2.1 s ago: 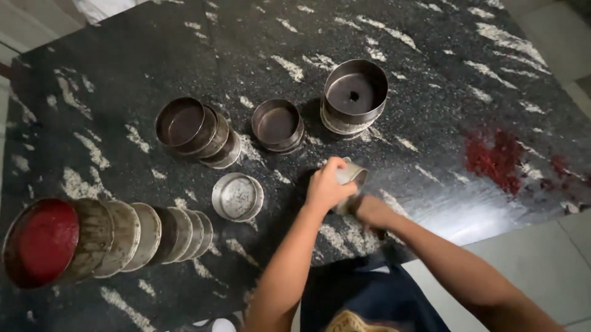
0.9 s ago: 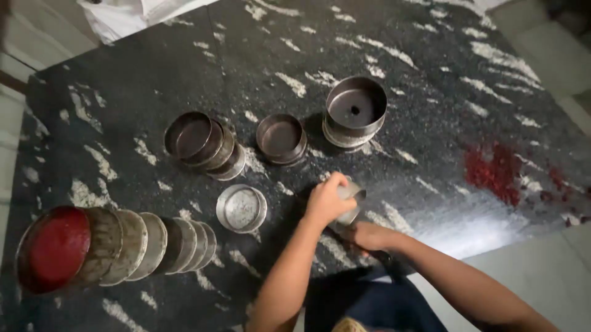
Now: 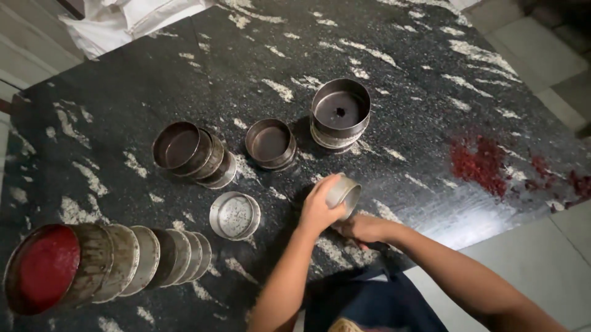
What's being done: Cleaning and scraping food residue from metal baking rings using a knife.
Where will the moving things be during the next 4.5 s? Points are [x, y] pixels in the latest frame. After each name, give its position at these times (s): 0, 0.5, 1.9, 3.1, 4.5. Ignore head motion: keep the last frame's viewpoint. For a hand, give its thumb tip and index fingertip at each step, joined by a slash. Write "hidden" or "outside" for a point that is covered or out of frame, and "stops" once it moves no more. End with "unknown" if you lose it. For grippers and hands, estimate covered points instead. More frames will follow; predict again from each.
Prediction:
black-handled knife: [360, 236] [375, 224] [366, 237] [373, 231] [356, 240]
right hand: [343, 230]/[351, 239] [358, 220]/[364, 225] [355, 233]/[362, 238] [360, 228]/[367, 226] [343, 236]/[351, 244]

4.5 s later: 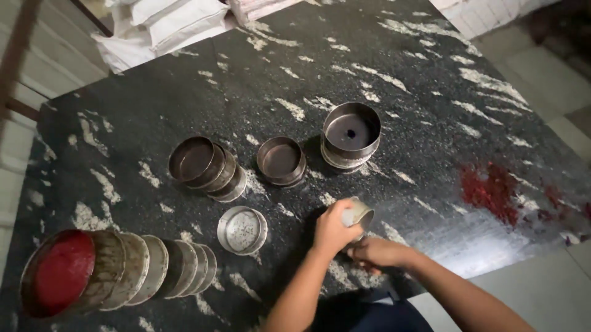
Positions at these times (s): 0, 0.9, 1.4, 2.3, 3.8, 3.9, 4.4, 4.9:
light metal cake tin: [356, 219] [359, 213] [354, 218] [347, 212] [360, 193] [359, 196] [351, 197] [363, 214]
black-handled knife: [366, 255] [382, 244] [361, 258] [387, 277] [374, 243] [369, 252] [403, 253] [386, 240]
left hand: [356, 220]/[349, 201] [361, 219]/[353, 198] [358, 219]/[348, 202] [341, 202]/[329, 193] [358, 205]/[348, 187] [355, 204]/[346, 187] [349, 213]/[340, 194] [358, 231]/[337, 207]
right hand: [353, 251]/[361, 260] [367, 239]/[368, 242] [351, 253]/[359, 261] [390, 294]/[364, 272] [374, 241]/[369, 234] [372, 244]/[362, 241] [403, 265]/[402, 242] [381, 237]/[381, 234]

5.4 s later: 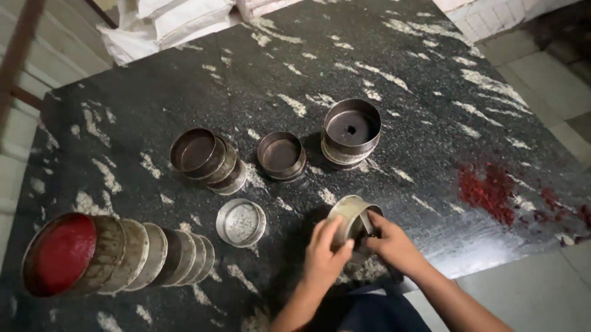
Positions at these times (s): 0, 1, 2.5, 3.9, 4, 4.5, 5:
light metal cake tin: [355, 223] [350, 244] [352, 248] [356, 238] [358, 244] stops
black-handled knife: [371, 231] [360, 262] [357, 269] [373, 256] [364, 266] stops
left hand: [346, 238]/[335, 212] [347, 244]/[339, 221] [348, 246]/[342, 218] [353, 244]/[344, 219] [355, 246]/[348, 217] [356, 246]/[348, 217] [355, 244]/[345, 213]
right hand: [364, 246]/[358, 218] [359, 272]/[349, 243] [358, 276]/[349, 242] [366, 268]/[356, 237] [362, 276]/[351, 244] [366, 274]/[356, 244] [365, 273]/[352, 239]

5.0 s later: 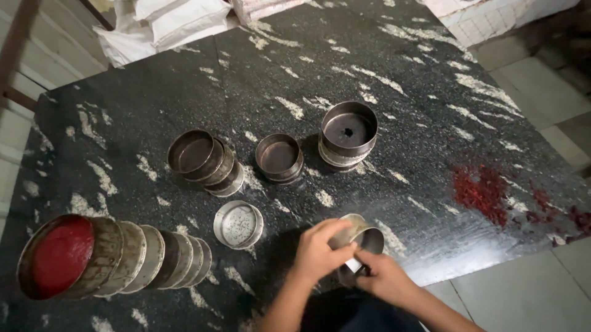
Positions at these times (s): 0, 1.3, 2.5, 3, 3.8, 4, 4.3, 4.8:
light metal cake tin: [356, 246] [341, 217] [361, 252] [359, 247] [361, 239] [364, 229] [355, 234] [336, 217]
black-handled knife: [360, 269] [389, 266] [366, 274] [368, 269] [369, 261] [380, 252] [377, 259] [386, 261]
left hand: [354, 246]/[344, 216] [343, 238]/[331, 208] [356, 254]/[352, 223] [357, 258]/[352, 219] [358, 248]/[351, 213] [357, 244]/[350, 217] [347, 234]/[344, 213] [336, 241]/[333, 214]
right hand: [361, 276]/[350, 242] [383, 266]/[388, 270] [361, 271]/[355, 258] [362, 264]/[358, 256] [362, 255]/[356, 247] [371, 238]/[365, 229] [371, 264]/[357, 253] [384, 272]/[384, 243]

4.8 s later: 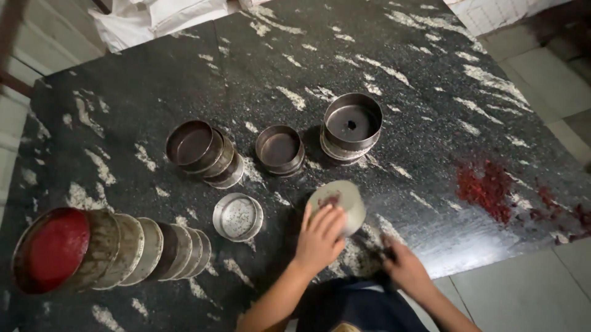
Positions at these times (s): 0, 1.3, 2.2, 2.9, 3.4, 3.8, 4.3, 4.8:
light metal cake tin: [337, 208] [342, 192] [339, 194] [339, 199] [340, 196] [341, 197] [341, 200] [336, 191]
black-handled knife: [388, 251] [364, 217] [365, 231] [364, 238] [373, 238] [378, 235] [367, 241] [357, 218]
left hand: [338, 233]/[334, 206] [338, 218]/[324, 187] [337, 219]/[321, 187] [337, 221]/[324, 190] [337, 221]/[322, 189] [340, 221]/[326, 191] [339, 222]/[325, 192] [332, 216]/[319, 190]
right hand: [386, 262]/[386, 234] [369, 241]/[359, 214] [368, 238]/[369, 220] [368, 245]/[362, 232] [374, 243]/[372, 224] [377, 239]/[377, 223] [368, 249]/[365, 238] [362, 244]/[358, 224]

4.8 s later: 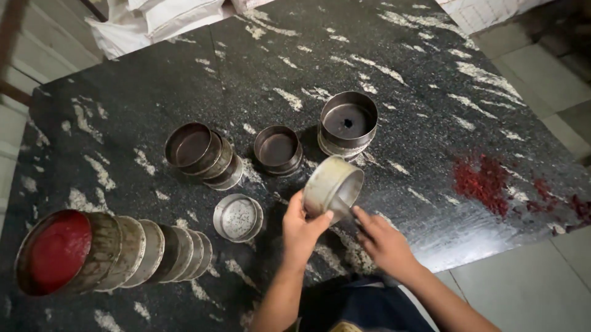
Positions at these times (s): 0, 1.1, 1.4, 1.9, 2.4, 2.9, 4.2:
light metal cake tin: [333, 189] [321, 182] [317, 188] [303, 252] [320, 260] [326, 266] [333, 243]
black-handled knife: [355, 216] [392, 218] [405, 210] [372, 240] [361, 218] [396, 226] [380, 193]
left hand: [330, 214]/[316, 188] [319, 214]/[298, 181] [296, 215]/[285, 180] [312, 210]/[323, 177] [337, 213]/[337, 187] [346, 224]/[344, 191] [315, 202]/[324, 186]
right hand: [360, 241]/[356, 222] [387, 226]/[390, 206] [401, 223]/[406, 214] [375, 242]/[371, 244] [363, 225]/[373, 223] [394, 222]/[391, 228] [384, 212]/[386, 221]

